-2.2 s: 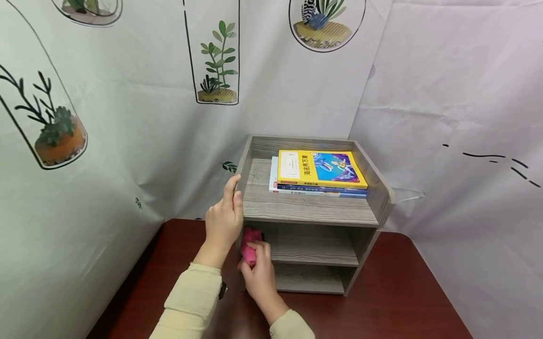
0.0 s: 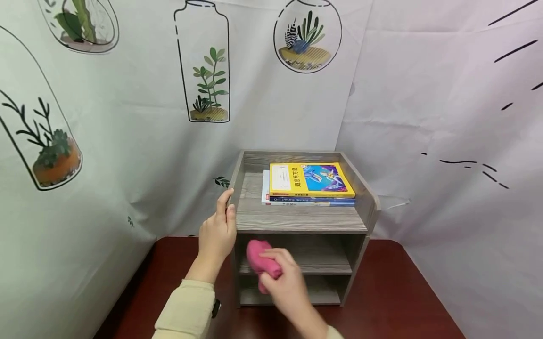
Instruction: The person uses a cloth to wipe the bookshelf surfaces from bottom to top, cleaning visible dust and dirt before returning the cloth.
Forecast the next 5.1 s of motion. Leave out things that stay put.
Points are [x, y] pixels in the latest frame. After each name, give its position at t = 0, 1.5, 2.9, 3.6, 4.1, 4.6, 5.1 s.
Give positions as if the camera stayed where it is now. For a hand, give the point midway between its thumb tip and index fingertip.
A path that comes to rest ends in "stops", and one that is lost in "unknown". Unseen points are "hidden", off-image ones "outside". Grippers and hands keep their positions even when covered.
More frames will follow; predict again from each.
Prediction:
pink and black cleaning cloth: [262, 261] [354, 197] [348, 210] [336, 210] [321, 209] [311, 210] [304, 209]
left hand: [227, 199] [226, 200] [226, 200] [229, 211] [236, 218] [235, 214] [234, 214]
right hand: [258, 267] [349, 208] [341, 223] [325, 224] [308, 224] [298, 223] [291, 222]

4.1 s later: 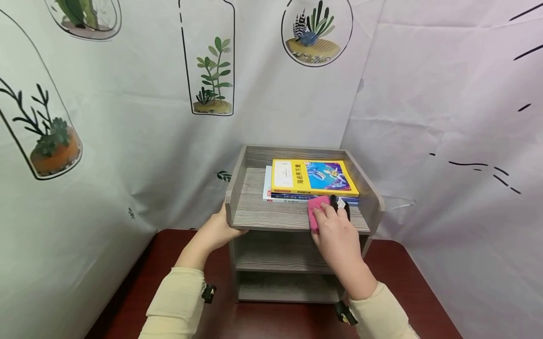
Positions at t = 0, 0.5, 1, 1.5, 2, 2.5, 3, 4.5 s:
pink and black cleaning cloth: [323, 208] [313, 208] [306, 208] [297, 207] [282, 207] [274, 207] [265, 205] [240, 190]
right hand: [310, 223] [299, 222] [292, 220] [283, 220] [267, 221] [259, 221] [249, 220] [228, 196]

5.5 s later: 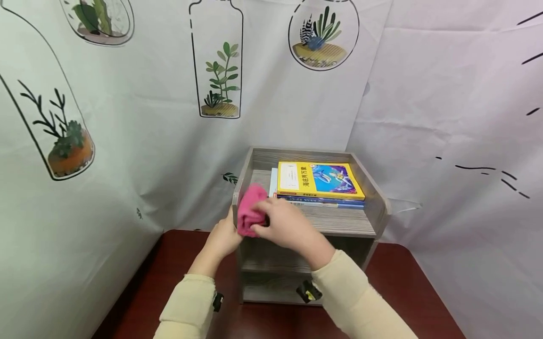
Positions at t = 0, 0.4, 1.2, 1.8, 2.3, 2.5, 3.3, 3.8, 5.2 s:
pink and black cleaning cloth: [251, 209] [248, 210] [249, 198] [252, 193] [252, 190] [252, 188] [255, 173] [256, 164] [248, 212]
right hand: [247, 220] [246, 224] [251, 203] [254, 194] [252, 189] [252, 187] [256, 168] [258, 159] [247, 207]

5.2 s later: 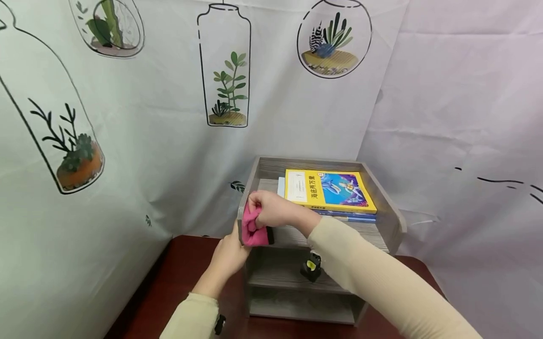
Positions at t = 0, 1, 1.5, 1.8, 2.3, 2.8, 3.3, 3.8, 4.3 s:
pink and black cleaning cloth: [255, 226] [272, 163] [270, 166] [268, 166] [267, 174] [268, 172] [289, 168] [315, 169] [347, 168]
right hand: [253, 221] [270, 152] [269, 161] [266, 170] [263, 169] [268, 164] [287, 163] [314, 162] [347, 165]

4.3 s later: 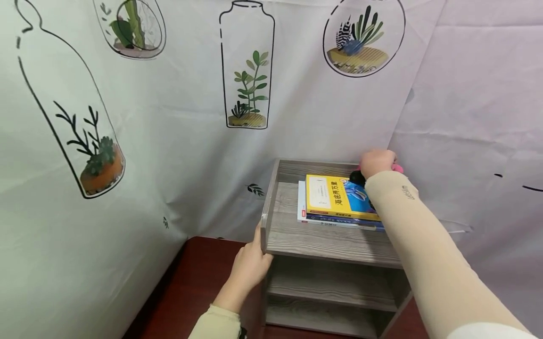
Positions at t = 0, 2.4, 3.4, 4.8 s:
pink and black cleaning cloth: [373, 173] hidden [405, 207] [493, 258]
left hand: [264, 237] [262, 235] [260, 232] [258, 228]

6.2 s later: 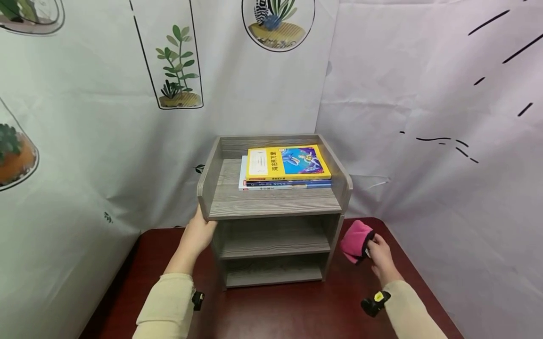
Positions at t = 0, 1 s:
pink and black cleaning cloth: [357, 241] [340, 262]
right hand: [366, 239] [345, 255]

